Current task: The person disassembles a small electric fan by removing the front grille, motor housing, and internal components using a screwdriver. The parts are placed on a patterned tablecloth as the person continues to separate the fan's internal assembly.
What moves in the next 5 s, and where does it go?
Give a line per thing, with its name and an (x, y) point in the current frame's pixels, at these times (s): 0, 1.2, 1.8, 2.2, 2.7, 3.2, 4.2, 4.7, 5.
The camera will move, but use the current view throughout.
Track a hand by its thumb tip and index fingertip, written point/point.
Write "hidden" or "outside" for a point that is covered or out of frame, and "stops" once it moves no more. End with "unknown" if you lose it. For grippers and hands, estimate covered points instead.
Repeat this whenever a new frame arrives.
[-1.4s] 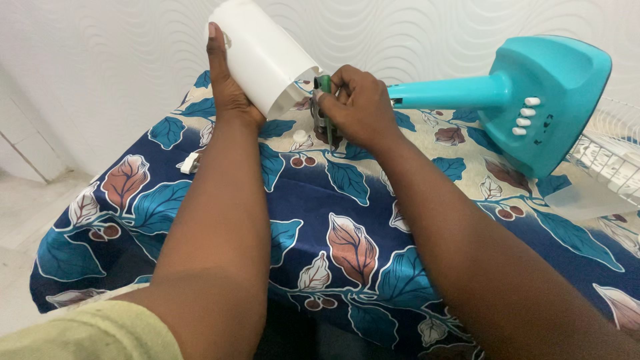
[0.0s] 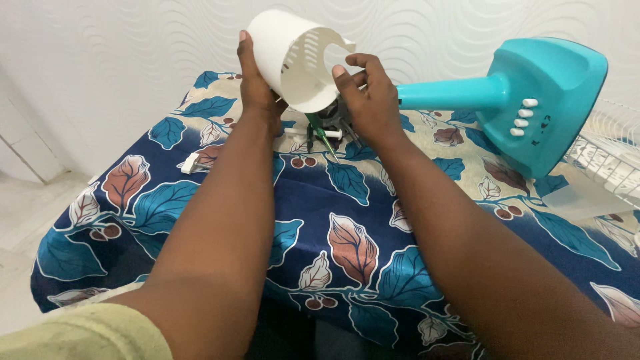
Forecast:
white plastic motor housing: (297, 58) (370, 58) (414, 87) (455, 107) (532, 152) outside outside outside outside
left hand: (240, 40)/(271, 43) (325, 51)/(309, 51) (369, 86)/(362, 65) (411, 103)/(409, 80) (461, 139)/(469, 109) (549, 105)/(544, 99) (580, 161)/(582, 135) (479, 142)/(483, 130) (449, 148)/(453, 141)
right hand: (336, 71)/(348, 61) (396, 93)/(385, 81) (425, 124)/(426, 122) (456, 145)/(455, 145) (520, 180)/(510, 180) (607, 172)/(599, 171) outside (540, 128)/(520, 135) (475, 115)/(468, 123)

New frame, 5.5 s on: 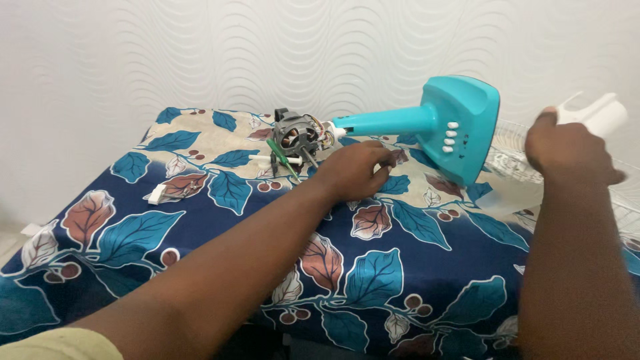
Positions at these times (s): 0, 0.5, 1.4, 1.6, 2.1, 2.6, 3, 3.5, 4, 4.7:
white plastic motor housing: (594, 120) (535, 143) stops
green-handled screwdriver: (283, 159) (283, 159) (283, 159) (283, 159) (283, 159) (258, 143) (297, 121) (319, 127) (343, 128) (359, 129)
teal fan body with motor: (420, 120) (420, 120) (420, 120) (420, 120) (420, 120) (420, 120) (420, 120) (386, 117) stops
left hand: (387, 169)/(393, 165) (361, 115)/(355, 104) (304, 128)/(279, 109) (301, 114)/(279, 105) (267, 95)/(262, 104) (238, 83)/(252, 104) (229, 100)/(248, 115) (251, 104)/(249, 128) (277, 106)/(257, 136) (285, 104)/(259, 80)
right hand: (521, 133)/(521, 155) (491, 150)/(497, 157) (463, 154)/(483, 164) (469, 127)/(491, 134) (288, 153)/(295, 150) (270, 156)/(279, 157) (294, 132)/(300, 140) (313, 118)/(311, 134) (343, 111)/(337, 125) (364, 107)/(352, 113)

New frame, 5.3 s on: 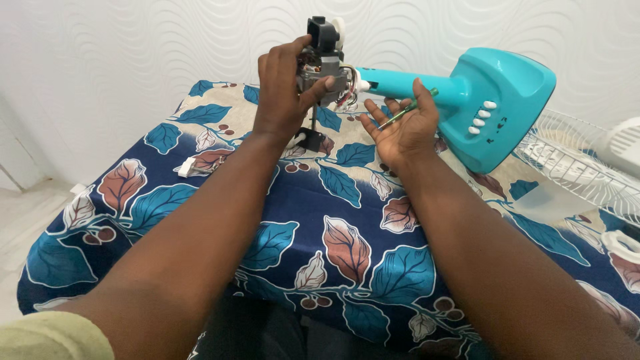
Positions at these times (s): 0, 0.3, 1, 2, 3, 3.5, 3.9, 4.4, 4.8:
green-handled screwdriver: (407, 110) (405, 109) (383, 94) (366, 90) (359, 94) (353, 102) (354, 101) (364, 107) (366, 107)
white rod with black plate: (309, 139) (309, 139) (309, 139) (318, 133) (252, 137) (241, 133) stops
small round white knob: (297, 151) (297, 151) (297, 151) (297, 151) (297, 151) (291, 146) (245, 154) (229, 154) (229, 154)
left hand: (335, 82)/(307, 37) (337, 97)/(318, 43) (329, 115)/(320, 67) (314, 135)/(297, 124) (258, 139)/(230, 135) (298, 156)/(288, 144) (259, 161)/(245, 151) (301, 157)/(290, 147) (301, 152)/(297, 146)
right hand: (419, 80)/(395, 92) (420, 80)/(394, 92) (346, 106)/(369, 99) (326, 100)/(356, 99) (321, 119)/(351, 104) (319, 138)/(351, 121) (319, 139)/(352, 122) (334, 116)/(358, 122) (334, 116)/(359, 122)

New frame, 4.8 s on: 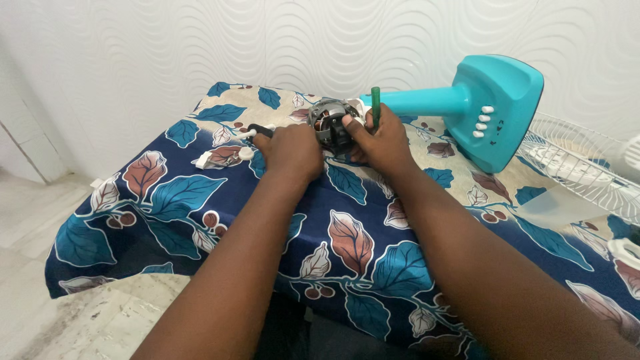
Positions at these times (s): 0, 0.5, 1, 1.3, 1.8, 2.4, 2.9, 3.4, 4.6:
green-handled screwdriver: (376, 111) (374, 110) (384, 94) (336, 105) (294, 163) (286, 161) (304, 170) stops
white rod with black plate: (258, 131) (258, 131) (258, 131) (266, 123) (313, 81) (319, 74) (333, 86) (334, 94) (343, 99)
left hand: (312, 153)/(309, 148) (265, 153)/(245, 144) (245, 130)/(232, 134) (258, 115)/(246, 129) (302, 73)/(294, 87) (307, 74)/(307, 87) (321, 92)/(320, 88) (321, 89)/(322, 90) (331, 98)/(331, 101)
right hand: (345, 119)/(369, 125) (347, 117)/(369, 124) (371, 91)/(376, 106) (330, 116)/(339, 112) (287, 177)/(288, 149) (278, 180)/(282, 146) (345, 96)/(365, 76) (351, 96)/(356, 97) (349, 100)/(355, 103)

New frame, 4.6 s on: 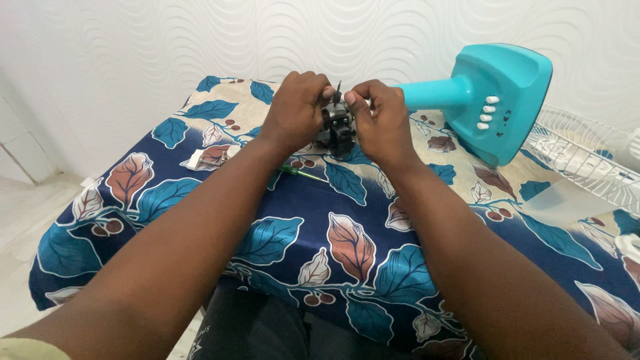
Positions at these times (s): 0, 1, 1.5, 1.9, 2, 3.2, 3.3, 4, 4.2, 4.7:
white rod with black plate: (338, 95) (347, 101) (338, 103) (337, 101) (340, 103) (323, 86) (325, 85) (314, 97) stops
left hand: (327, 93)/(326, 96) (343, 85)/(330, 106) (332, 82)/(320, 113) (329, 80)/(321, 110) (332, 82)/(321, 112) (261, 30)/(288, 47) (265, 28)/(279, 55) (267, 47)/(273, 75) stops
right hand: (346, 95)/(352, 98) (354, 86)/(356, 116) (338, 92)/(345, 107) (344, 90)/(351, 106) (353, 84)/(353, 111) (334, 102)/(338, 98) (332, 97)/(339, 101) (325, 104)/(341, 108) (328, 103)/(341, 106) (325, 109)/(341, 110)

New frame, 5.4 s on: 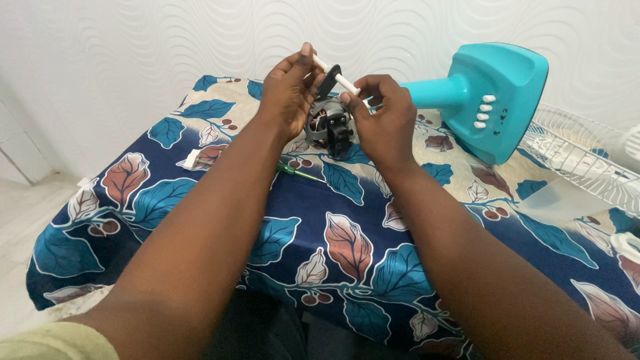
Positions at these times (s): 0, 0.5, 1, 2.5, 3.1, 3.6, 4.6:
white rod with black plate: (333, 77) (332, 78) (332, 79) (336, 81) (339, 81) (346, 81) (378, 130)
small white plastic pin: (319, 62) (320, 68) (320, 69) (321, 71) (320, 67) (320, 65) (327, 76)
left hand: (307, 46)/(313, 55) (308, 53)/(316, 59) (308, 54)/(316, 60) (313, 58)/(315, 59) (312, 58)/(316, 50) (310, 60)/(316, 53) (318, 56)/(317, 65)
right hand: (341, 95)/(357, 89) (344, 88)/(357, 89) (348, 86)/(357, 90) (357, 82)/(361, 91) (362, 81)/(362, 97) (368, 82)/(367, 87) (389, 124)/(397, 118)

